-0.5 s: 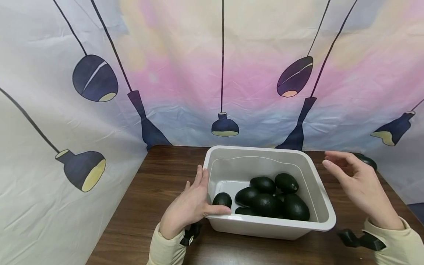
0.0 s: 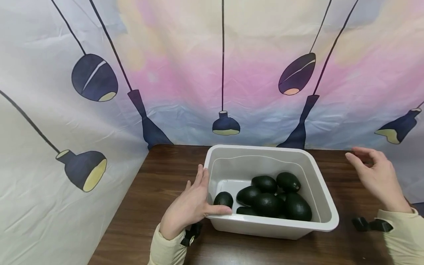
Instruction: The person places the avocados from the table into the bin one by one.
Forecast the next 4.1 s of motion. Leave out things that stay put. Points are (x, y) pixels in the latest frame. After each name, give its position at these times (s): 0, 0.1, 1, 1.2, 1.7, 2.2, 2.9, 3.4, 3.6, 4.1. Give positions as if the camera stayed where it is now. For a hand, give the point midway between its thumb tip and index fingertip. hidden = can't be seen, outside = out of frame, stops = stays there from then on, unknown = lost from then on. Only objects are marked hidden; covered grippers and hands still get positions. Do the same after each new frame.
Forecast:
dark green avocado: (363, 160) (363, 160) (363, 160) (363, 160) (353, 167) (360, 161) (369, 138) (363, 135) (361, 134) (338, 140)
right hand: (347, 152) (353, 151) (367, 154) (365, 156) (352, 162) (359, 156) (372, 130) (368, 125) (366, 125) (339, 132)

